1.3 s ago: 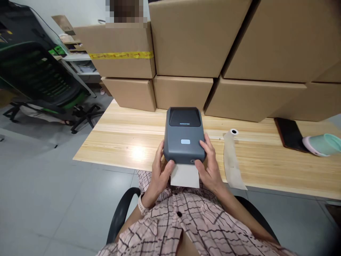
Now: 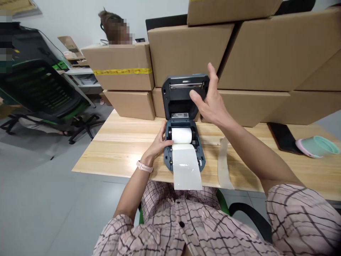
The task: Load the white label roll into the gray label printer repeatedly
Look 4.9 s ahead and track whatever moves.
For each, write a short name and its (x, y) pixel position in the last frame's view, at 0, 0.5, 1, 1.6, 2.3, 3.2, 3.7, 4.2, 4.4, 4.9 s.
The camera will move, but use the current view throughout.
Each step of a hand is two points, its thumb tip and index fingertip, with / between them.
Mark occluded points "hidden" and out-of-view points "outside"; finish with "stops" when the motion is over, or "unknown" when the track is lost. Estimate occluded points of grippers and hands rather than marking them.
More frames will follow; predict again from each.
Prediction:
large white label roll: (182, 135) (180, 135) (199, 129) (206, 124) stops
small white paper roll: (229, 139) (229, 139) (229, 139) (229, 139) (208, 137) (180, 138) stops
left hand: (175, 140)/(167, 119) (173, 142)/(167, 121) (172, 142)/(166, 121) (173, 142)/(167, 121) (174, 141)/(168, 120) (175, 141)/(168, 119) (175, 141)/(169, 120) (176, 140)/(169, 121) (177, 140)/(169, 121) (167, 131)/(165, 122)
right hand: (191, 94)/(208, 62) (177, 135)/(170, 117) (202, 141)/(183, 112) (210, 127)/(208, 110) (208, 147)/(196, 137) (192, 186)/(179, 159) (190, 167)/(177, 163) (182, 187)/(175, 161) (182, 187)/(175, 160) (223, 136)/(211, 113)

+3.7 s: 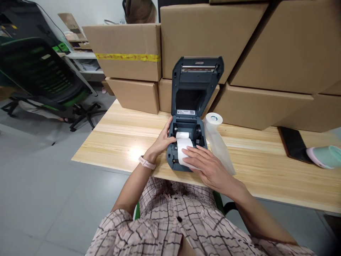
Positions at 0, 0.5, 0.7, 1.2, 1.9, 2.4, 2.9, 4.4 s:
gray label printer: (190, 119) (189, 119) (190, 120) (189, 119) (189, 142) (189, 141) (189, 142) (191, 125)
left hand: (179, 139)/(174, 116) (181, 138)/(174, 116) (181, 138)/(174, 116) (171, 127)/(169, 117) (165, 128)/(164, 116) (178, 148)/(167, 130) (188, 178)/(181, 192) (179, 133)/(169, 114)
right hand: (193, 167)/(180, 162) (183, 187)/(178, 160) (183, 186)/(178, 159) (239, 140)/(229, 112) (204, 161)/(189, 147) (199, 158)/(190, 147) (200, 159)/(191, 151) (213, 109)/(233, 77)

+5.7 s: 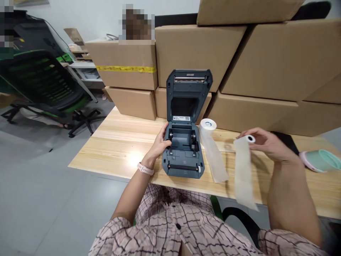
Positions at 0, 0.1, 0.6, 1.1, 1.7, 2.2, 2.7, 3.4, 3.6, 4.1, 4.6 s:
large white label roll: (207, 128) (207, 128) (207, 128) (215, 127) (182, 138) stops
small white paper roll: (247, 142) (235, 143) (224, 139) stops
right hand: (245, 146)/(246, 137) (233, 145)/(234, 138) (224, 135)/(221, 120) (213, 124)/(208, 116) (174, 148)/(173, 135) (180, 167)/(170, 153) (176, 185)/(170, 160) (172, 189)/(173, 162) (170, 190)/(171, 161) (171, 193)/(171, 162) (171, 193)/(170, 162)

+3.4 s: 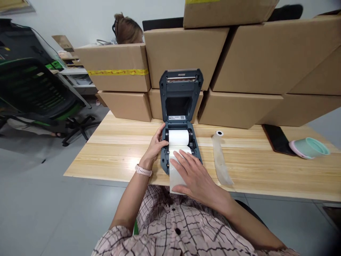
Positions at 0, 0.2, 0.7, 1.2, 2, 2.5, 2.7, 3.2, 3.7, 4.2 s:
gray label printer: (180, 124) (180, 125) (180, 125) (180, 125) (181, 125) (184, 145) stops
left hand: (170, 143)/(167, 123) (170, 142)/(167, 124) (170, 141)/(166, 124) (170, 141)/(167, 124) (159, 129)/(163, 123) (171, 145)/(162, 127) (173, 151)/(157, 134) (169, 162)/(157, 147) (182, 187)/(180, 194) (171, 168)/(159, 147)
right hand: (172, 188)/(171, 161) (170, 189)/(170, 160) (171, 192)/(169, 161) (171, 193)/(168, 161) (205, 57)/(190, 67) (198, 148)/(191, 148) (193, 152)/(197, 134) (193, 155)/(188, 143) (184, 162)/(181, 152) (194, 168)/(201, 145)

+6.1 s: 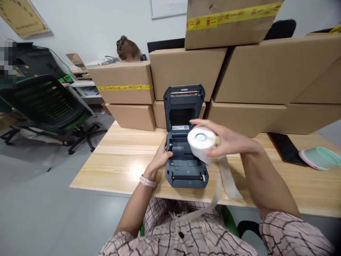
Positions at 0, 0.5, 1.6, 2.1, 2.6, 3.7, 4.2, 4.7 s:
gray label printer: (185, 137) (185, 137) (186, 135) (185, 134) (185, 135) (190, 155) (187, 155) (188, 157)
large white label roll: (201, 142) (207, 135) stops
left hand: (173, 155)/(172, 133) (172, 155)/(172, 132) (174, 155)/(171, 133) (176, 153)/(171, 132) (179, 151)/(171, 132) (153, 147)/(156, 137) (177, 176)/(186, 164) (192, 202)/(185, 222)
right hand: (202, 153)/(189, 123) (206, 136)/(205, 120) (177, 163)/(170, 150) (187, 182)/(181, 175) (183, 181)/(179, 172) (222, 150)/(199, 139) (201, 178)/(189, 170) (200, 179)/(188, 169)

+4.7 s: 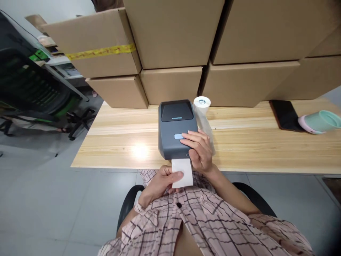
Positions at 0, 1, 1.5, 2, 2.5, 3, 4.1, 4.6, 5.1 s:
gray label printer: (178, 130) (179, 124) (176, 108) (177, 107) (176, 108) (177, 109) (177, 110) (177, 107) (177, 108)
large white label roll: (201, 106) (201, 106) (201, 106) (201, 106) (201, 106) (201, 106) hidden (175, 124) (176, 122)
small white paper roll: (176, 129) (176, 129) (176, 129) (174, 128) (173, 129) (226, 117) hidden (219, 117) (219, 117)
left hand: (182, 170)/(177, 187) (155, 145)/(153, 126) (173, 125)/(160, 104) (166, 130)/(160, 104) (166, 129)/(161, 106) stops
right hand: (190, 150)/(178, 142) (194, 147)/(203, 113) (184, 67)/(193, 27) (173, 127)/(170, 129) (179, 132)/(167, 124) (226, 122)/(224, 115) unknown

